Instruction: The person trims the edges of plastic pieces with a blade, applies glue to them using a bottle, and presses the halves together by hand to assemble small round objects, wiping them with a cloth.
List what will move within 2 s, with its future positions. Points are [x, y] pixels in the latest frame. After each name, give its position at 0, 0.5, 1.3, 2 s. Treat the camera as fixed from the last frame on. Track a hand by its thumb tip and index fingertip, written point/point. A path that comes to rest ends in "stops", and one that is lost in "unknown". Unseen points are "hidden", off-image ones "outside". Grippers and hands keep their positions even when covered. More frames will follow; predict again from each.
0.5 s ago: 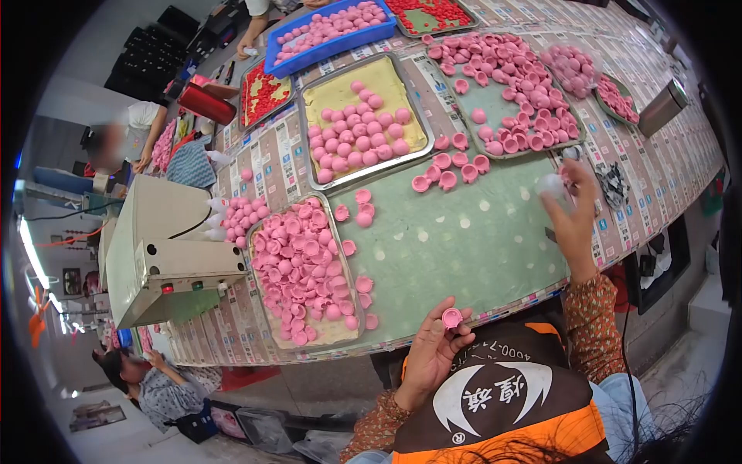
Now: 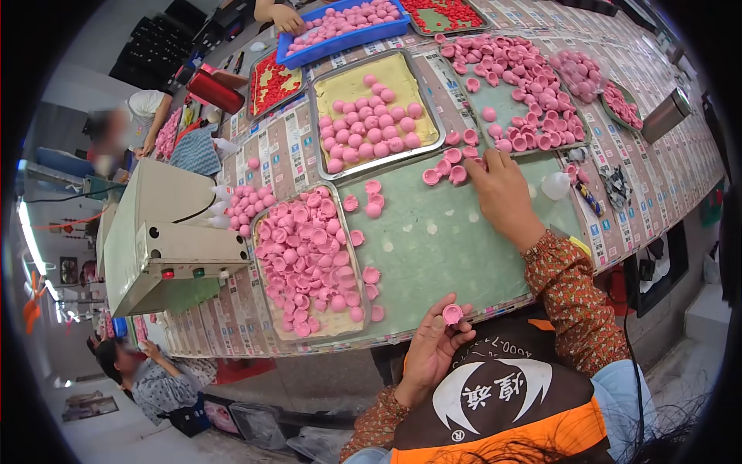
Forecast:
pink plastic half shell: [452, 314] [455, 313] [459, 311] [468, 319]
pink plastic half shell: [479, 165] [488, 244] [485, 285] [473, 315]
right hand: [482, 181]/[474, 166] [495, 243]/[496, 236] [489, 295]/[488, 278] [476, 330]/[476, 305]

